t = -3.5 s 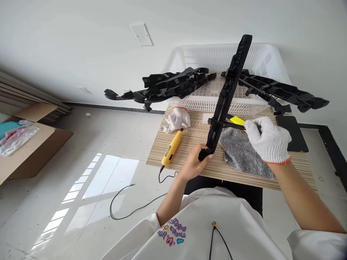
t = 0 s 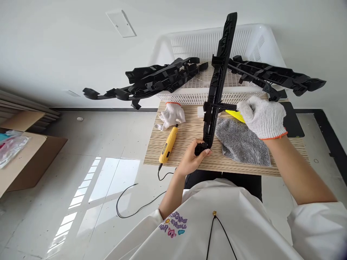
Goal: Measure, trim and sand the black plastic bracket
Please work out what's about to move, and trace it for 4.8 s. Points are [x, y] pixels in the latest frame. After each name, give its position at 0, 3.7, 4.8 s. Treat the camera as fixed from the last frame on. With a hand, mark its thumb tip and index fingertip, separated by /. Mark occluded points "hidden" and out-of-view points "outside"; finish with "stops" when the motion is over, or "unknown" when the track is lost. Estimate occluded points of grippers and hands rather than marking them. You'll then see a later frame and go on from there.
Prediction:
black caliper: [229, 107] [241, 134] [241, 134]
left hand: [209, 149]/[204, 145] [207, 161]/[207, 147] [216, 136]/[211, 131]
right hand: [240, 102]/[247, 109] [212, 126]/[209, 125] [249, 119]/[246, 107]

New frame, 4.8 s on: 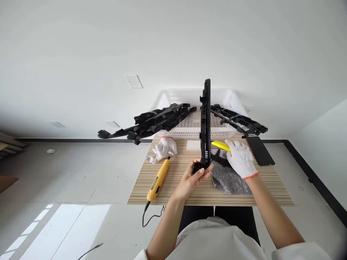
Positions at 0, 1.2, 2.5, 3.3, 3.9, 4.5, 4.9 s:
long black plastic bracket: [206, 124] [199, 118] [192, 124] [195, 127] [194, 128] [196, 126] [194, 124]
yellow utility knife: [222, 146] [236, 152] [228, 178] [223, 177] [220, 177] [225, 173] [225, 170]
left hand: [204, 167]/[200, 162] [201, 162]/[195, 160] [207, 166]/[204, 159] [186, 155]/[204, 160] [187, 154]/[204, 159] [189, 152]/[204, 157] [196, 158]/[204, 160]
right hand: [231, 150]/[227, 141] [230, 157]/[234, 155] [226, 185]/[224, 177] unknown

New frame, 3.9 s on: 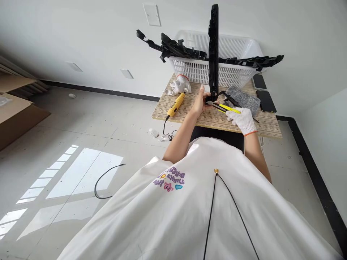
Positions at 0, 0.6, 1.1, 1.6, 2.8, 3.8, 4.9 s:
long black plastic bracket: [214, 54] [215, 56] [213, 54] [209, 54] [211, 75] [210, 85] [210, 99]
yellow utility knife: [227, 108] [231, 105] [232, 104] [234, 102] [231, 109] stops
left hand: [202, 85]/[215, 94] [204, 85]/[215, 94] [209, 91]/[215, 96] [213, 93]/[207, 94] [213, 91]/[211, 98] [214, 93]/[214, 94] [215, 85]/[215, 86]
right hand: [227, 109]/[228, 111] [230, 105]/[229, 110] [230, 106]/[229, 110] [234, 105]/[232, 109] [231, 111]/[232, 114] [229, 114]/[230, 116] [232, 111]/[233, 113]

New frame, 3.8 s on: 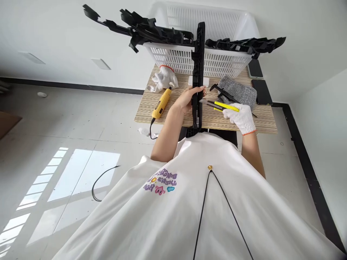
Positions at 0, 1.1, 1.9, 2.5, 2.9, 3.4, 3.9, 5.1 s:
long black plastic bracket: [198, 78] [201, 95] [199, 96] [199, 96] [198, 100] [197, 104] [197, 104] [204, 90]
yellow utility knife: [223, 106] [225, 106] [223, 94] [227, 68] [224, 64] [222, 70] hidden [230, 93]
left hand: [204, 88]/[205, 89] [205, 78]/[205, 79] [201, 50]/[203, 59] [201, 55]/[203, 59] [196, 30]/[204, 52] [204, 47]/[206, 54] [201, 46]/[208, 54] [205, 71]/[208, 78]
right hand: [222, 111]/[224, 112] [225, 108]/[227, 110] [222, 101]/[222, 98] [224, 76]/[226, 78] [221, 69]/[224, 73] [222, 75]/[224, 76] unknown

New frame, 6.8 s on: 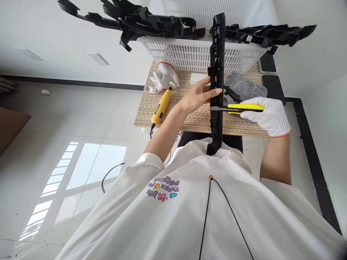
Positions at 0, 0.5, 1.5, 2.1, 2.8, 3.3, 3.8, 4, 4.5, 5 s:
long black plastic bracket: [217, 84] [224, 85] [228, 74] [218, 98] [222, 94] [222, 88] [221, 89] [222, 90] [223, 85] [221, 87]
yellow utility knife: [241, 108] [247, 107] [252, 104] [246, 108] [248, 102] [248, 107] [246, 115] [251, 114] [251, 121] [246, 125]
left hand: [224, 90]/[222, 82] [229, 78]/[229, 74] [238, 61]/[233, 64] [227, 72]/[221, 69] [234, 85]/[227, 79] [231, 78]/[227, 79] [228, 90]/[225, 84] [229, 101]/[226, 91] [231, 100]/[225, 93] [230, 114]/[223, 107]
right hand: [239, 114]/[239, 105] [245, 114]/[246, 105] [250, 109]/[251, 100] [246, 113]/[246, 105] [247, 106]/[247, 99] [246, 110]/[246, 103] [245, 120]/[245, 114] [249, 120]/[250, 113] [248, 127]/[247, 121] [245, 132]/[244, 124]

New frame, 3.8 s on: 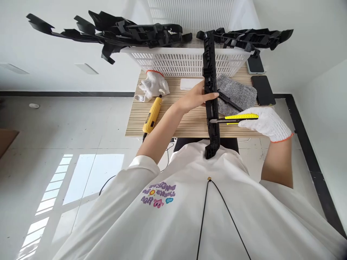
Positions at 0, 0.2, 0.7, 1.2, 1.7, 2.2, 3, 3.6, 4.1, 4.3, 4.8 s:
long black plastic bracket: [211, 94] [211, 94] [212, 90] [210, 92] [215, 99] [208, 80] [204, 72] [212, 57] [211, 60] [211, 65] [210, 65]
yellow utility knife: [237, 118] [243, 116] [243, 123] [239, 127] [241, 136] [234, 125] [230, 118] [228, 104] [228, 122] [230, 118] [228, 120]
left hand: [218, 94]/[214, 88] [219, 106]/[216, 95] [221, 105]/[215, 97] [221, 118]/[214, 111] [224, 131]/[219, 121] [220, 105]/[212, 105] [210, 89]/[206, 89] [207, 117]/[209, 108] [197, 101]/[210, 107] [198, 104]/[211, 110] [196, 104]/[208, 109]
right hand: [237, 123]/[236, 116] [241, 122]/[241, 115] [241, 129]/[240, 123] [238, 134]/[237, 126] [240, 143]/[239, 134] [232, 133]/[232, 123] [228, 123]/[229, 113] [227, 111]/[229, 103] [226, 130]/[226, 121] [228, 125]/[229, 117] [226, 128]/[229, 121]

